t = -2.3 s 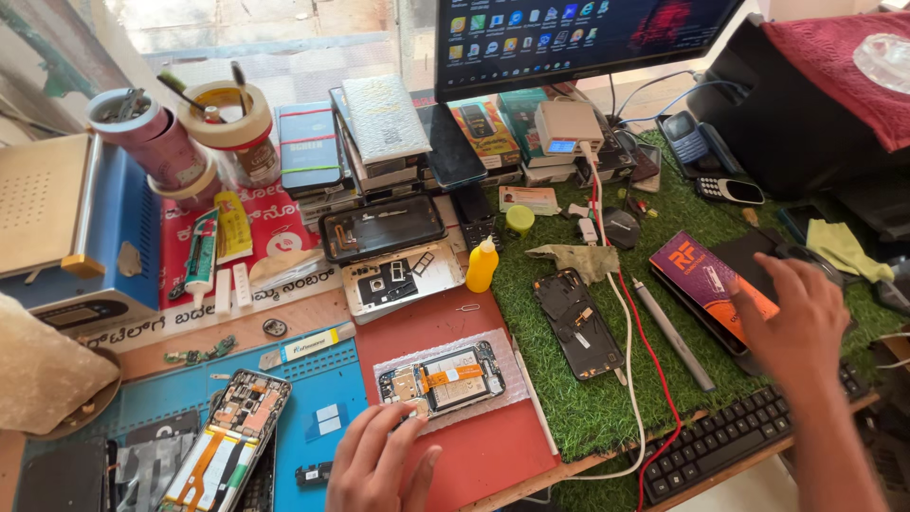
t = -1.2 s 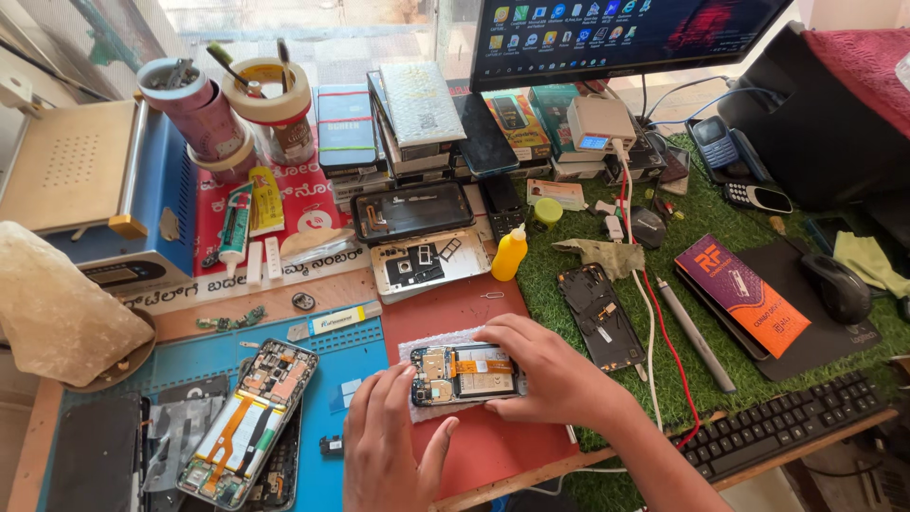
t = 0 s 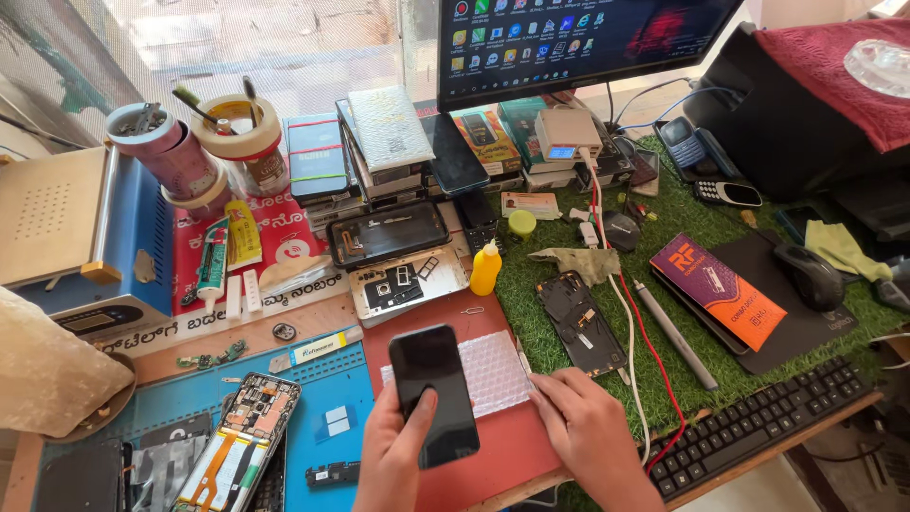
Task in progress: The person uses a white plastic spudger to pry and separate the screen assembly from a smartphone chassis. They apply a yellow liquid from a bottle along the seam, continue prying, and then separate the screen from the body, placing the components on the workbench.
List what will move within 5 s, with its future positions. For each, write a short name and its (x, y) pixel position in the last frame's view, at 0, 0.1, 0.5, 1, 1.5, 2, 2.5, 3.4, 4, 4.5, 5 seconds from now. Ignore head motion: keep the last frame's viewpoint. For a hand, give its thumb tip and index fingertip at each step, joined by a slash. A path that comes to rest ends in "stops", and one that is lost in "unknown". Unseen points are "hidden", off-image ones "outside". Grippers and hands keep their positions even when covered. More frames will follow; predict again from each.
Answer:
black smartphone with open back: (434, 394) (436, 374) (462, 356) (465, 369) (477, 375) (470, 376) (471, 376) (479, 385) (489, 397) (489, 397) (465, 367)
white pen-shaped spudger: (528, 371) (528, 371) (556, 401) (621, 370) (597, 332) (576, 324) (572, 322) (589, 314) (589, 309) (588, 315) (599, 320)
left hand: (430, 396)/(436, 370) (433, 377)/(440, 356) (459, 350)/(467, 336) (458, 366)/(468, 348) (471, 382)/(473, 373) (462, 378)/(473, 361) (462, 377)/(471, 362) (469, 388)/(473, 382) (478, 402)/(477, 400) (477, 403)/(480, 394) (458, 372)/(458, 359)
right hand: (535, 397)/(534, 381) (535, 397)/(534, 384) (569, 411)/(542, 391) (612, 372)/(580, 364) (584, 335)/(569, 317) (554, 328)/(545, 309) (550, 326)/(540, 310) (566, 328)/(557, 317) (572, 326)/(561, 325) (575, 333)/(561, 326) (598, 320)/(570, 319)

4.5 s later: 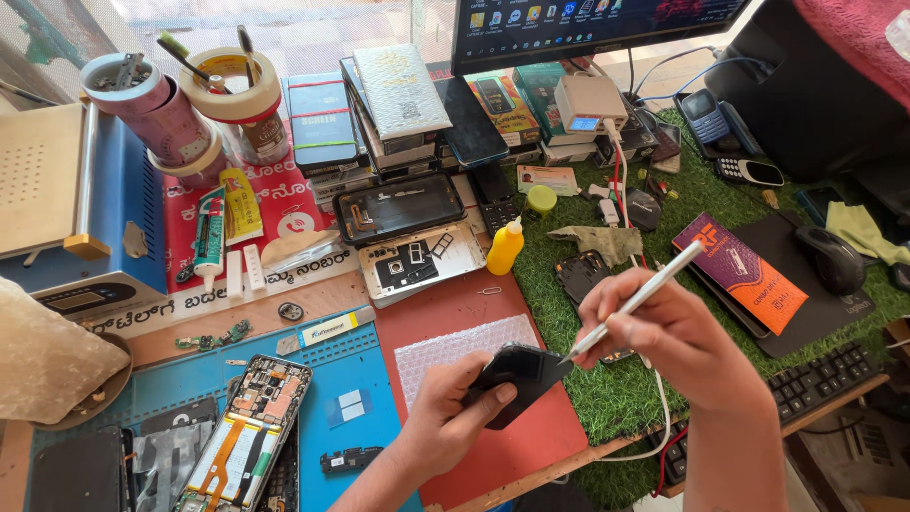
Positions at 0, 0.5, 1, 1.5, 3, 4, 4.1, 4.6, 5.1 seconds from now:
black smartphone with open back: (518, 384) (491, 352) (489, 354) (489, 354) (500, 375) (501, 366) stops
white pen-shaped spudger: (636, 302) (650, 308) (616, 327) (606, 340) (617, 325) (609, 337) (609, 338) (614, 343) (624, 349)
left hand: (508, 392)/(511, 382) (487, 359)/(486, 345) (487, 360)/(487, 348) (488, 362)/(490, 342) (498, 379)/(493, 369) (498, 373)/(494, 357) (499, 374)/(494, 359) (499, 375)/(494, 354) (504, 384)/(494, 368)
right hand: (621, 320)/(604, 313) (648, 307)/(616, 305) (593, 333)/(574, 316) (575, 341)/(560, 321) (584, 330)/(568, 320) (578, 342)/(558, 325) (578, 344)/(559, 326) (581, 346)/(560, 329) (591, 361)/(567, 345)

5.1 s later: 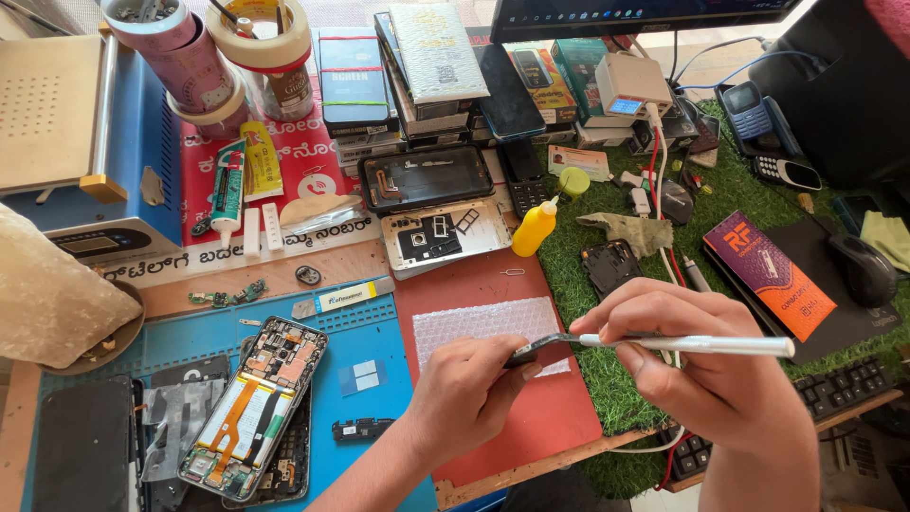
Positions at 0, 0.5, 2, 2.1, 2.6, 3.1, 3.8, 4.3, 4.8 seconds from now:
black smartphone with open back: (535, 351) (542, 370) (525, 354) (523, 354) (520, 349) (520, 347) (536, 366) stops
white pen-shaped spudger: (677, 344) (694, 332) (665, 363) (660, 365) (654, 392) (653, 396) (655, 366) (662, 370) (686, 390)
left hand: (533, 369)/(525, 352) (539, 385)/(533, 370) (524, 370)/(511, 366) (523, 366)/(506, 364) (518, 364)/(508, 359) (518, 362)/(507, 358) (524, 383)/(504, 386) (528, 381)/(520, 374) (530, 384)/(522, 376)
right hand: (638, 354)/(614, 335) (665, 369)/(632, 352) (615, 373)/(591, 353) (612, 374)/(588, 354) (598, 386)/(586, 362) (594, 391)/(579, 366) (599, 380)/(584, 364) (610, 381)/(587, 363) (631, 392)/(611, 371)

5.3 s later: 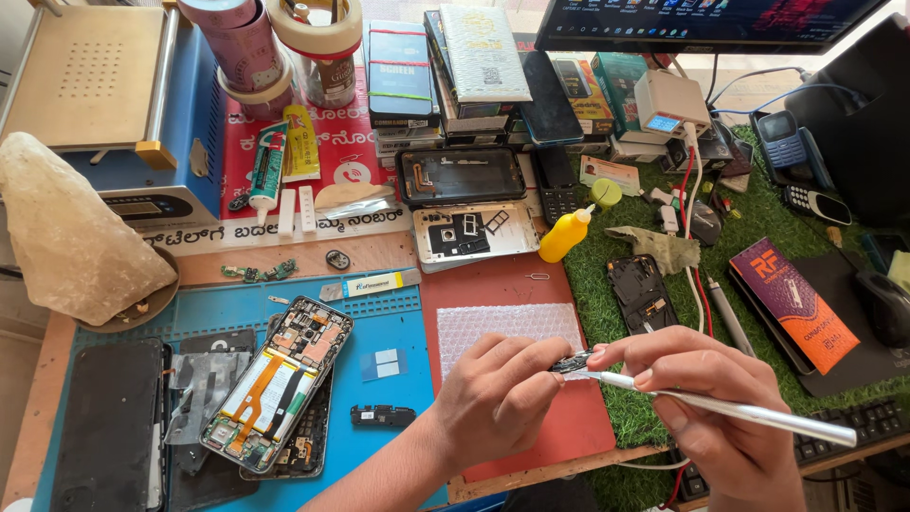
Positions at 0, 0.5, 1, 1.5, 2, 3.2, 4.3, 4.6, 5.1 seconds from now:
black smartphone with open back: (569, 366) (561, 365) (568, 375) (569, 371) (565, 353) (566, 382) (569, 386) stops
white pen-shaped spudger: (718, 407) (705, 421) (706, 375) (704, 354) (693, 329) (682, 448) (675, 457) (722, 429) (709, 447)
left hand: (558, 382)/(551, 375) (548, 375)/(537, 373) (552, 383)/(546, 383) (554, 387)/(550, 387) (534, 353)/(545, 328) (575, 404)/(560, 381) stops
right hand: (659, 401)/(642, 381) (627, 406)/(636, 383) (656, 395)/(635, 373) (664, 378)/(637, 365) (661, 332)/(636, 319) (655, 425)/(652, 409) (641, 423)/(649, 413) (670, 411)/(655, 399) (658, 417)/(649, 402)

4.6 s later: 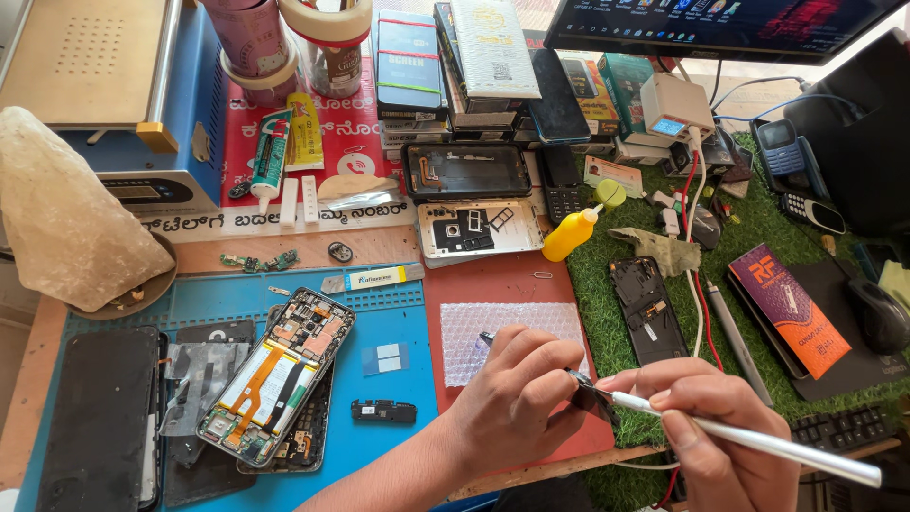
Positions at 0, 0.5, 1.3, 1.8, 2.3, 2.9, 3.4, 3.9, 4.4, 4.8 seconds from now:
white pen-shaped spudger: (732, 434) (720, 451) (642, 456) (647, 456) (709, 451) (659, 453) (619, 441) (637, 451) (693, 449) (739, 436)
left hand: (588, 407)/(567, 385) (587, 409)/(572, 387) (587, 398)/(574, 376) (587, 402)/(572, 386) (585, 405)/(573, 391) (583, 400)/(567, 385) (580, 387)/(568, 377) (582, 389)/(563, 380) (583, 396)/(564, 388) (584, 400)/(566, 389)
right hand: (680, 415)/(665, 402) (668, 420)/(660, 405) (621, 443)/(636, 431) (625, 435)/(647, 428) (663, 417)/(655, 409) (636, 436)/(651, 426) (611, 448)/(622, 436) (614, 434)/(635, 430) (659, 428)/(657, 420) (677, 420)/(662, 409)

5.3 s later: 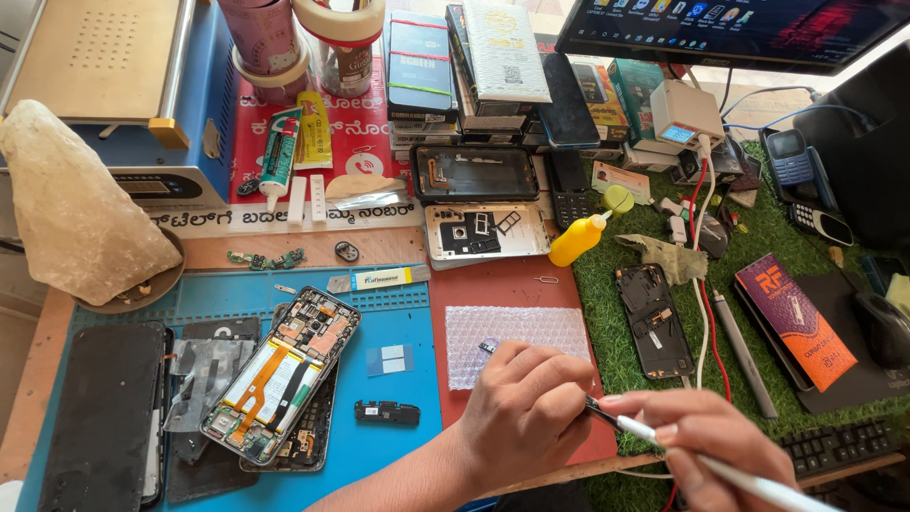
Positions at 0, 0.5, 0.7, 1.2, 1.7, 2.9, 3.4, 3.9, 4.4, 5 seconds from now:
black smartphone with open back: (589, 405) (586, 401) (584, 400) (585, 401) (584, 403) (575, 393) (575, 393) (577, 394) (580, 406) (579, 405)
white pen-shaped spudger: (707, 462) (639, 460) (624, 452) (625, 454) (676, 466) (632, 454) (698, 457) (723, 434) (712, 459) (621, 453)
right hand: (672, 442)/(664, 430) (635, 463)/(649, 453) (618, 469)/(637, 460) (612, 467)/(629, 455) (639, 444)/(651, 436) (618, 467)/(626, 442) (659, 439)/(654, 425) (675, 430)/(656, 415) (664, 441)/(654, 428) (618, 479)/(631, 460)

